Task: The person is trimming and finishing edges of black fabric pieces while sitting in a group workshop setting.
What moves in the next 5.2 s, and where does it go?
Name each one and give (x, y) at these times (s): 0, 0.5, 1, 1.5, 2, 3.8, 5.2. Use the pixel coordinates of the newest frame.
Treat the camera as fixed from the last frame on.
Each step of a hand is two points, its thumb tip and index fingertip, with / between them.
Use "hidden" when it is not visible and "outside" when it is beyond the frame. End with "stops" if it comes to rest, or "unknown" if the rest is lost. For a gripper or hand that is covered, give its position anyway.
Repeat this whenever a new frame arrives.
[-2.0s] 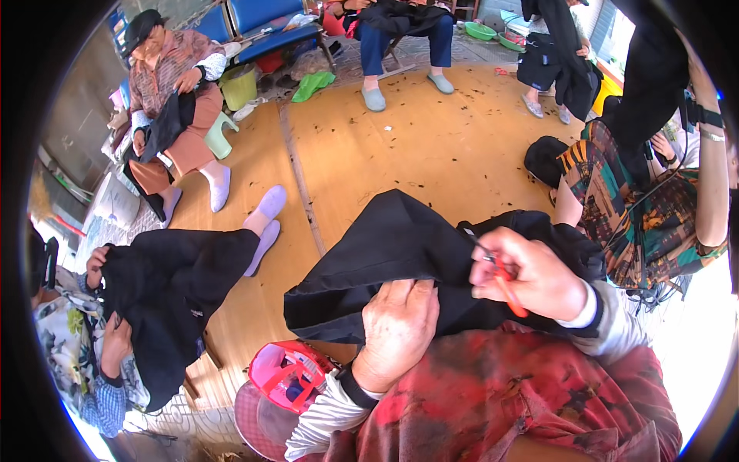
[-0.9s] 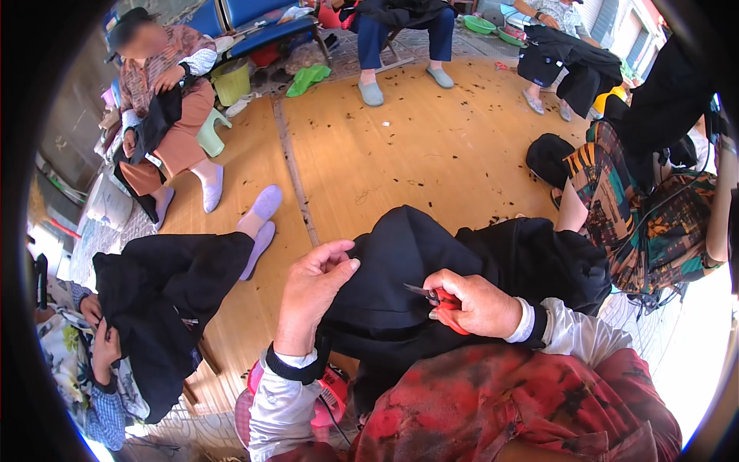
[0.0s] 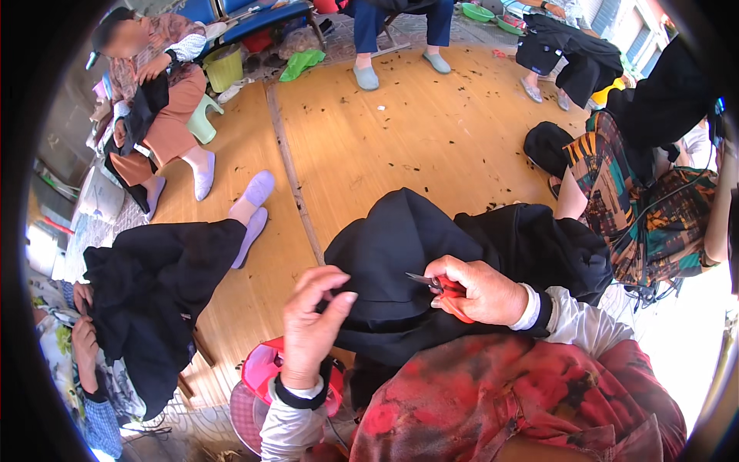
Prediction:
black fabric garment: (404, 263) (410, 262) (394, 275) (407, 270) (414, 258) (436, 265) (419, 258)
red-handled scissors: (443, 286) (447, 288) (450, 292) (452, 291) (444, 303) (499, 254) (490, 257)
left hand: (351, 298)/(343, 277) (386, 282)/(386, 277) (203, 291)/(213, 288) (346, 320)/(347, 298) (348, 300)/(356, 284) (368, 255)/(375, 258) (415, 328)/(410, 279)
right hand: (438, 306)/(432, 281) (442, 306)/(436, 282) (441, 308)/(437, 283) (443, 306)/(437, 283) (432, 318)/(434, 274) (473, 269)/(480, 221) (467, 271)/(471, 234)

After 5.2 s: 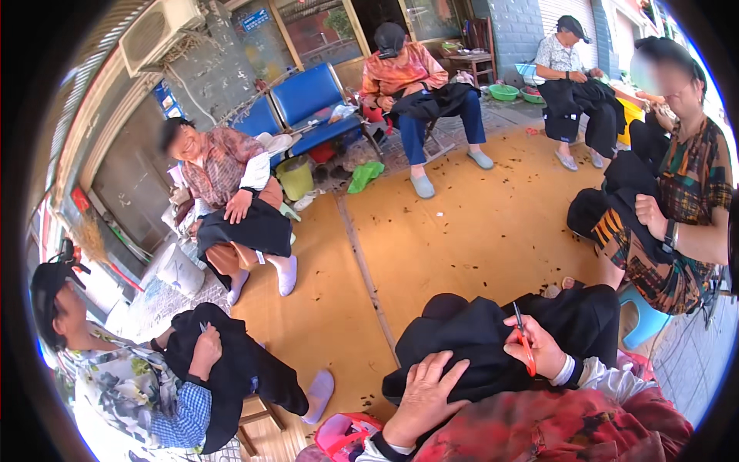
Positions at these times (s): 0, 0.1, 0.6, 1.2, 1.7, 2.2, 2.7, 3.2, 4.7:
black fabric garment: (468, 346) (464, 339) (459, 333) (453, 339) (455, 344) (470, 344) (515, 329) (530, 327) (445, 352)
red-handled scissors: (524, 340) (519, 333) (513, 327) (515, 331) (502, 369) (518, 367) (511, 356) (519, 365) (530, 359)
left hand: (464, 398)/(460, 362) (465, 390)/(461, 353) (459, 380)/(446, 351) (448, 383)/(430, 352) (437, 379)/(424, 355) (435, 380)/(430, 360) (448, 373)/(441, 356) (445, 369)/(436, 344) (394, 393)/(374, 363)
right hand: (507, 353)/(508, 324) (504, 347)/(504, 320) (500, 331)/(503, 315) (507, 327)/(517, 320) (496, 346)/(499, 342) (511, 353)/(513, 348) (511, 348)/(513, 340) (519, 353)/(518, 357) (531, 361)/(531, 362)

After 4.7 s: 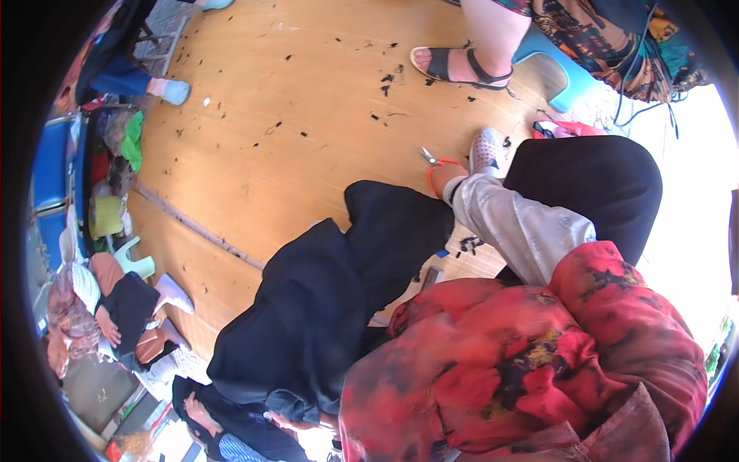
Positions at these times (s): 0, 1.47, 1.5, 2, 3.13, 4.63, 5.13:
black fabric garment: (318, 306) (288, 287) (287, 280) (269, 305) (279, 297) (245, 180) (253, 183)
left hand: (313, 421)/(274, 412) (295, 364)/(260, 369) (293, 362)/(257, 367) (286, 358)/(256, 362) (244, 342)/(220, 340) unknown
right hand: (438, 181)/(441, 180) outside/(330, 18) outside/(333, 17) (315, 53)/(303, 64) (316, 54)/(303, 58) outside/(285, 7) (283, 33)/(280, 35)

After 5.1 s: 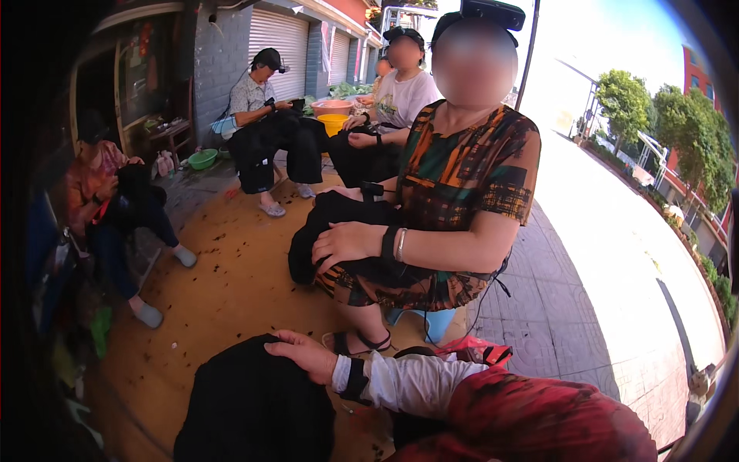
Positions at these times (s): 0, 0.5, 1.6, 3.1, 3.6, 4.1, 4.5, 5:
black fabric garment: (254, 407) (221, 440) outside outside outside outside outside outside
right hand: (266, 346)/(262, 344) (259, 350)/(254, 347) (305, 352)/(299, 354) (298, 460)/(268, 456) (289, 459)/(275, 460) (296, 461)/(288, 460) outside outside

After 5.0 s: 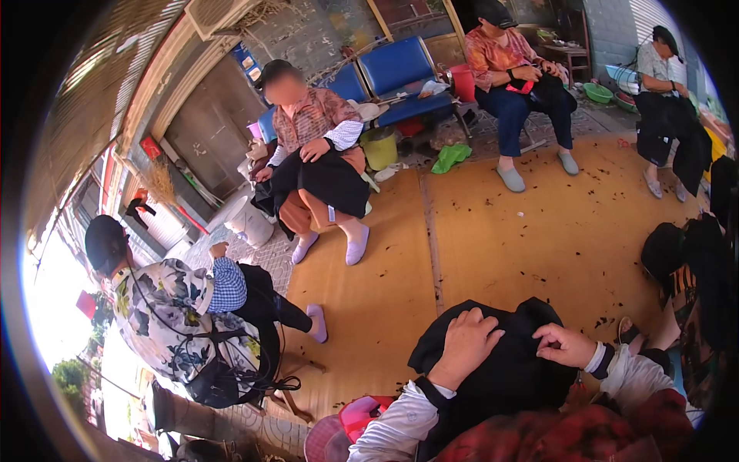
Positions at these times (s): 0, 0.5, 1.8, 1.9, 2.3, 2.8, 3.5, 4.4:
black fabric garment: (502, 364) (492, 356) (513, 366) (524, 368) (557, 346) (560, 345) (563, 340) (596, 335)
left hand: (500, 337)/(493, 326) (523, 387)/(515, 384) (507, 343)/(509, 338) (514, 340)/(517, 335) (527, 381)/(533, 373) (451, 351)/(454, 342) (462, 339)/(461, 327) (443, 361)/(434, 355)
right hand: (540, 356)/(533, 331) (539, 372)/(525, 350) (588, 341)/(595, 335) (592, 347)/(598, 342) (615, 335)/(619, 332) (648, 283)/(650, 289) (640, 281)/(638, 284) (639, 269)/(635, 278)

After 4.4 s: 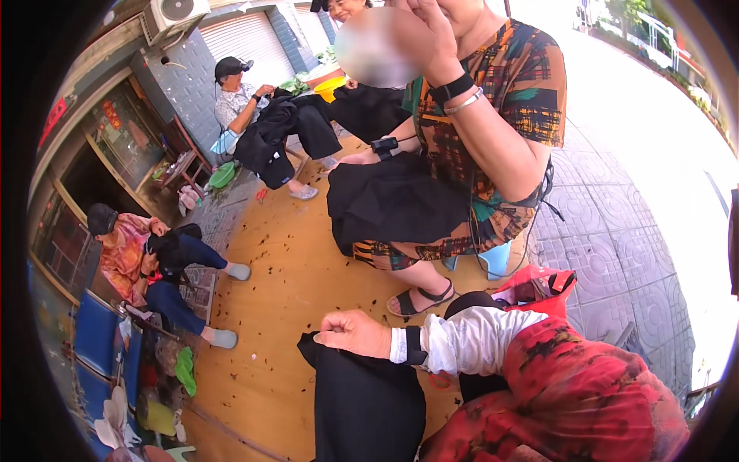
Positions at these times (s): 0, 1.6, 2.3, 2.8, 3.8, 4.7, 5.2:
black fabric garment: (367, 404) outside outside outside outside outside outside
right hand: (318, 338)/(327, 341) (359, 425)/(363, 410) (362, 416)/(364, 403) (369, 419)/(370, 406) (375, 425)/(370, 413) (362, 450)/(347, 447) (358, 443)/(365, 437)

